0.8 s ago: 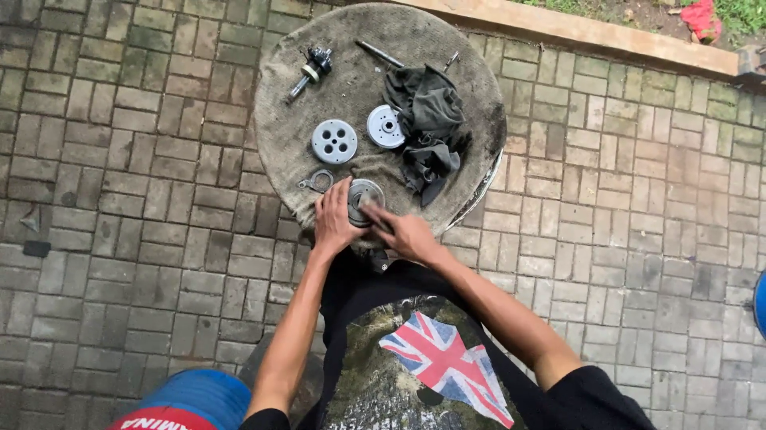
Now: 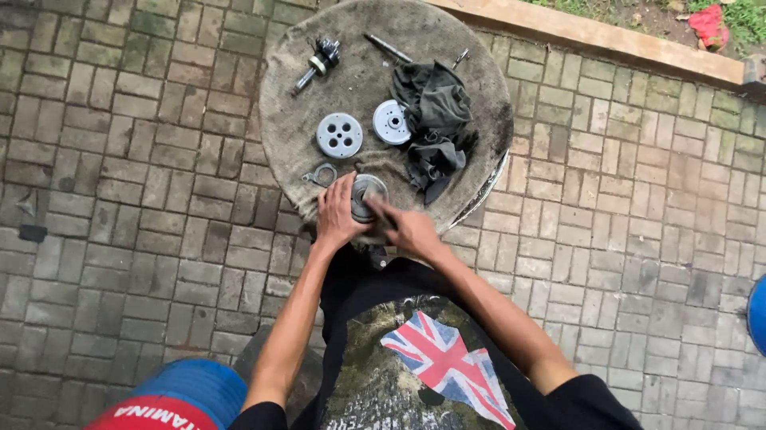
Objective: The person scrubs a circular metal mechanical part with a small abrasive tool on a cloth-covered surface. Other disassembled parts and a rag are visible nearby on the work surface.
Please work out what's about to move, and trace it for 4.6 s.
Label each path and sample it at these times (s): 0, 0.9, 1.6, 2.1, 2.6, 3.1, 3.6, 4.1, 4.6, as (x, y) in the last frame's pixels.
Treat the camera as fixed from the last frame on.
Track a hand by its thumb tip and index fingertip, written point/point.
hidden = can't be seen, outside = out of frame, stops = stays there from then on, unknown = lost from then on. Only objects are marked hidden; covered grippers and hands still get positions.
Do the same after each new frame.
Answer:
small abrasive tool: (369, 197) (369, 200) (367, 217) (381, 191) (373, 196) (376, 188) (370, 199) (371, 196) (372, 190)
left hand: (371, 225)/(354, 172) (371, 227)/(354, 172) (349, 218)/(354, 170) (372, 227)/(354, 171) stops
right hand: (382, 235)/(373, 202) (374, 220)/(365, 207) (364, 235)/(357, 218) (384, 205)/(381, 197) (377, 216)/(365, 197) (381, 206)/(374, 192) (374, 216)/(369, 207) (375, 213)/(374, 204) (375, 205)/(370, 193)

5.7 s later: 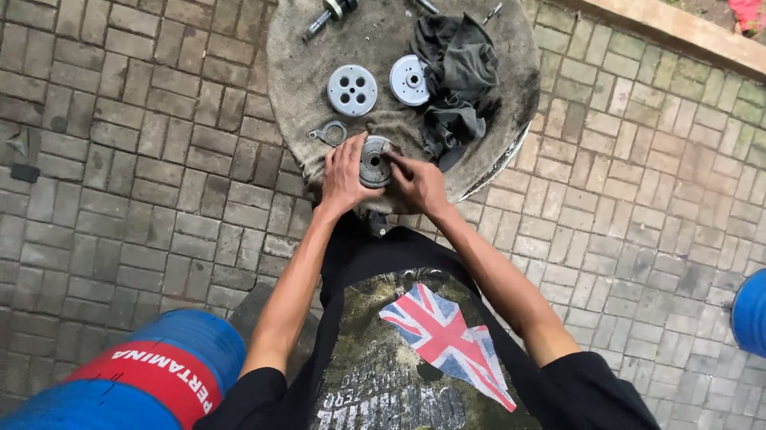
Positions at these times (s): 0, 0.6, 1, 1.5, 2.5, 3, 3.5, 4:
small abrasive tool: (387, 150) (386, 158) (388, 150) (381, 163) (382, 156) (375, 157) (376, 172) (375, 166)
left hand: (381, 193)/(365, 132) (384, 193)/(365, 133) (383, 191)/(365, 133) (380, 189)/(366, 132) (372, 170)/(366, 131) (372, 180)/(362, 131) (370, 171)/(362, 131) (357, 152)/(364, 128)
right hand: (390, 165)/(385, 156) (391, 176)/(385, 161) (392, 167)/(386, 152) (385, 181)/(380, 169) (381, 188)/(381, 154) (358, 201)/(376, 157) (359, 220)/(378, 171) (360, 212)/(378, 163)

